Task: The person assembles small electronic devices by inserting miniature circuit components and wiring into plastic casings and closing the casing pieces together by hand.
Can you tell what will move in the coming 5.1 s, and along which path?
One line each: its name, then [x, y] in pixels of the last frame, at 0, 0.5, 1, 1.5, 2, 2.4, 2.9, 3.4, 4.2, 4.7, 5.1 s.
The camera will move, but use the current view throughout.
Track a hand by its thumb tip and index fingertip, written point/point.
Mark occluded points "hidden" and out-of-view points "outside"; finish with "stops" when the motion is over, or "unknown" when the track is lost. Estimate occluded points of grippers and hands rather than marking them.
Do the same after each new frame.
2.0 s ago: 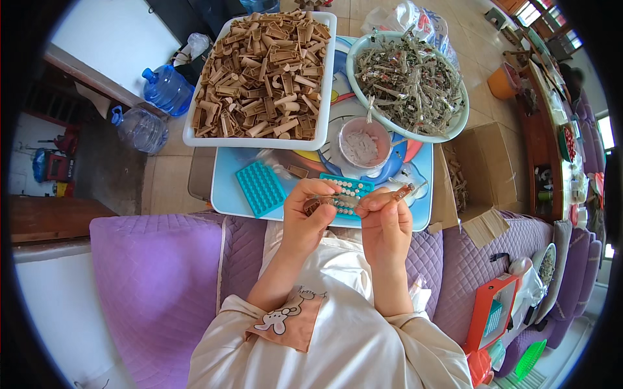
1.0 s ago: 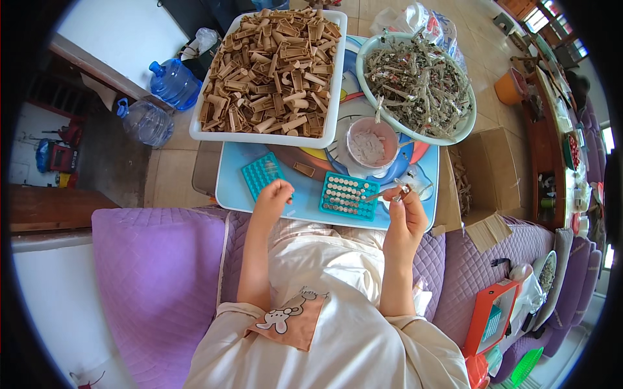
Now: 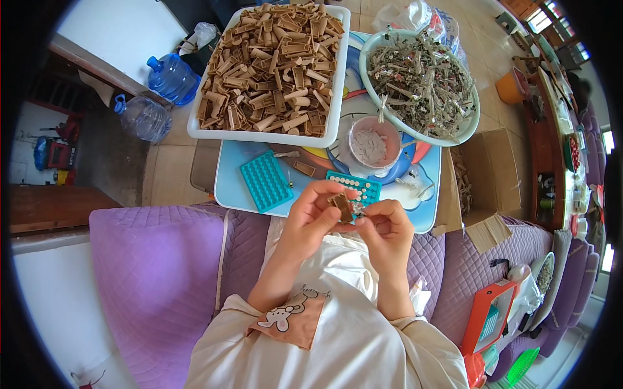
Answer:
brown plastic casing half: [343, 207] [354, 211] [359, 222] [363, 225] [350, 201] [344, 197] [346, 206] [347, 204] [353, 205] [329, 198] [335, 205]
small circuit with bundled silver wire: [356, 210] [359, 216] [363, 224] [365, 227] [349, 203] [344, 198] [343, 205] [344, 202] [333, 201] [329, 200] [335, 208]
left hand: [336, 212]/[341, 185] [349, 222]/[351, 194] [354, 235]/[355, 205] [355, 239]/[356, 209] [342, 211]/[349, 181] [344, 207]/[350, 178] [343, 215]/[342, 183] [338, 208]/[343, 183] [364, 212]/[359, 188] [327, 191]/[329, 178] [334, 203]/[338, 188]
right hand: [356, 220]/[366, 213] [359, 222]/[371, 222] [361, 232]/[374, 232] [362, 234]/[373, 234] [354, 220]/[355, 207] [357, 213]/[360, 203] [365, 219]/[375, 216] [371, 216]/[378, 209] [353, 209]/[359, 188] [380, 194]/[379, 185] [373, 191]/[372, 185]

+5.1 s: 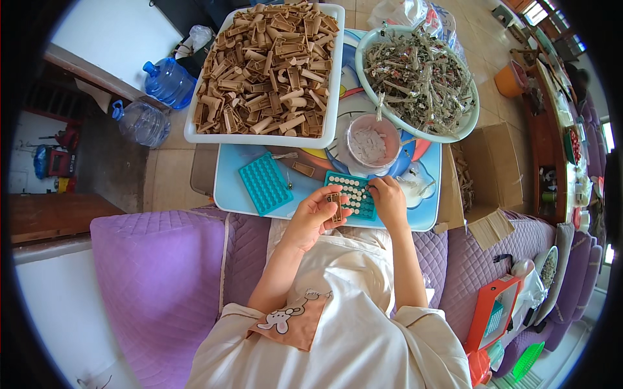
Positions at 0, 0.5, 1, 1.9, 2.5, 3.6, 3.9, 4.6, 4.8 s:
brown plastic casing half: [335, 206] [336, 213] [332, 209] [335, 216] [333, 220] [325, 216] [328, 218] stops
left hand: [334, 204]/[338, 188] [333, 212]/[341, 193] [334, 211]/[338, 192] [336, 219]/[342, 201] [335, 222]/[341, 205] [326, 212]/[336, 204] [330, 215]/[338, 207] stops
right hand: [374, 190]/[372, 184] [374, 189]/[374, 184] [345, 215]/[344, 207] [366, 202]/[367, 195] [365, 194]/[367, 191] [371, 199]/[369, 191] [366, 193]/[364, 189] [368, 200]/[367, 196] [367, 198]/[369, 196]

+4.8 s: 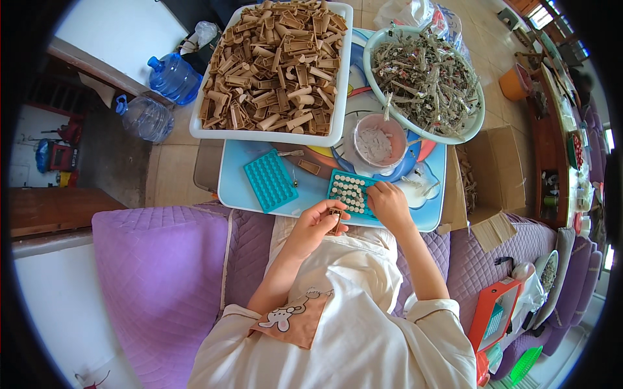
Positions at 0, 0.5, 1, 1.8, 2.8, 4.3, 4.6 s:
brown plastic casing half: [334, 219] [336, 215] [344, 212] [346, 224] [270, 192] [350, 205] [350, 204]
brown plastic casing cover: [309, 166] [309, 166] [309, 166] [309, 166] [313, 166] [360, 204] [361, 204]
small circuit with bundled silver wire: hidden hidden hidden hidden [270, 193] [330, 185] [330, 185]
left hand: [336, 217]/[344, 207] [338, 215]/[343, 201] [346, 217]/[351, 201] [349, 230]/[357, 218] [258, 189]/[263, 172] [355, 219]/[351, 191] [352, 217]/[349, 188]
right hand: [372, 198]/[373, 195] [368, 206]/[369, 201] [354, 217]/[358, 210] [352, 228]/[349, 203] [320, 173]/[316, 159] [356, 217]/[372, 207] [358, 217]/[374, 208]

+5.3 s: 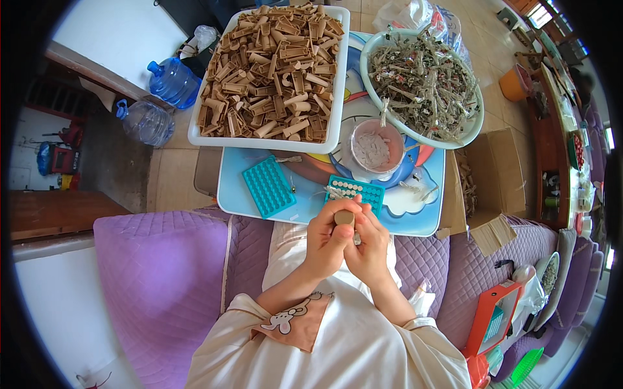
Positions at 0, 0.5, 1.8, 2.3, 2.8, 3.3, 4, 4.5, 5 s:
brown plastic casing half: [342, 218] [332, 208] [302, 196] [307, 197] [326, 205] [334, 212] [342, 212] [353, 212] [362, 212]
brown plastic casing cover: [348, 218] [336, 206] [305, 195] [309, 196] [328, 205] [336, 214] [343, 213] [355, 213] [363, 214]
small translucent plastic tab: hidden hidden hidden [377, 142] [359, 165] [341, 202] [348, 198] [362, 201] hidden
left hand: [346, 232]/[355, 209] [308, 195]/[334, 186] [285, 191]/[304, 180] [290, 191]/[310, 181] [312, 197]/[331, 188] [318, 202]/[338, 203] [331, 201]/[349, 198] [348, 200]/[361, 190] [355, 200]/[372, 193]
right hand: [335, 229]/[346, 215] [333, 224]/[343, 218] [360, 145]/[361, 146] [380, 148]/[379, 142] [366, 176]/[362, 165] [350, 205]/[348, 196] [357, 202]/[353, 190] [369, 204]/[369, 197] [375, 204]/[377, 199]

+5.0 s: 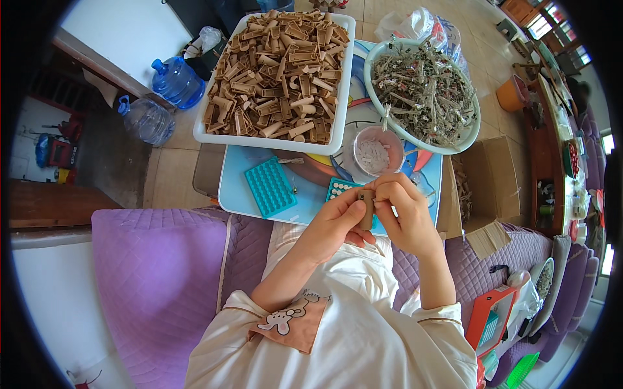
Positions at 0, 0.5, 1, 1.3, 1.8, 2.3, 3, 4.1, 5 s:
brown plastic casing half: [365, 210] [372, 231] [385, 235] [377, 241] [373, 241] [363, 235] hidden hidden hidden
brown plastic casing cover: [368, 210] [374, 229] [388, 233] [379, 241] [375, 241] [365, 234] hidden hidden hidden
small circuit with bundled silver wire: hidden [319, 209] [356, 226] [392, 222] [348, 210] [335, 204] [386, 250] hidden hidden
small circuit with bundled silver wire: [291, 161] [291, 161] [291, 161] [291, 161] [291, 161] [291, 161] [291, 161] [291, 161] [282, 245]
left hand: [359, 198]/[374, 193] [376, 241]/[369, 221] [370, 258]/[358, 240] [373, 246]/[369, 229] [364, 242]/[362, 234] [358, 233]/[353, 228] [394, 259]/[399, 239] [300, 194]/[296, 181] [295, 255]/[284, 241]
right hand: [378, 203]/[381, 197] [380, 231]/[381, 206] [391, 243]/[378, 216] [372, 249]/[372, 232] [368, 248]/[364, 234] [360, 239]/[354, 231] [366, 258]/[363, 251] [473, 186]/[476, 182] [297, 93]/[295, 88]

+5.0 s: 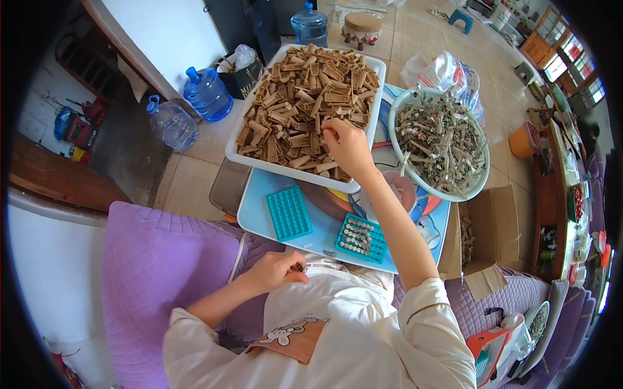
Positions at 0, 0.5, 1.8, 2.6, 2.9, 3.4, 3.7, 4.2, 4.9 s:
small circuit with bundled silver wire: [298, 267] hidden [302, 193] [301, 207] [300, 202] [297, 194] [297, 195] [291, 187] [291, 189]
brown plastic casing half: hidden hidden [317, 202] [312, 216] [309, 210] [303, 200] [303, 206] [296, 196] [296, 198]
left hand: [307, 278]/[299, 264] [303, 237]/[292, 231] [304, 209]/[299, 196] [311, 224]/[321, 207] [310, 217]/[320, 207] [305, 205]/[313, 197] [303, 208]/[312, 198] [293, 190]/[304, 189] [290, 186]/[306, 187]
right hand: [328, 132]/[327, 127] [307, 130]/[308, 129] [319, 211]/[312, 201] [310, 223]/[299, 220] [314, 220]/[297, 220] [306, 219]/[308, 204] [315, 221]/[322, 205] [307, 216]/[311, 202] [298, 220]/[307, 197]

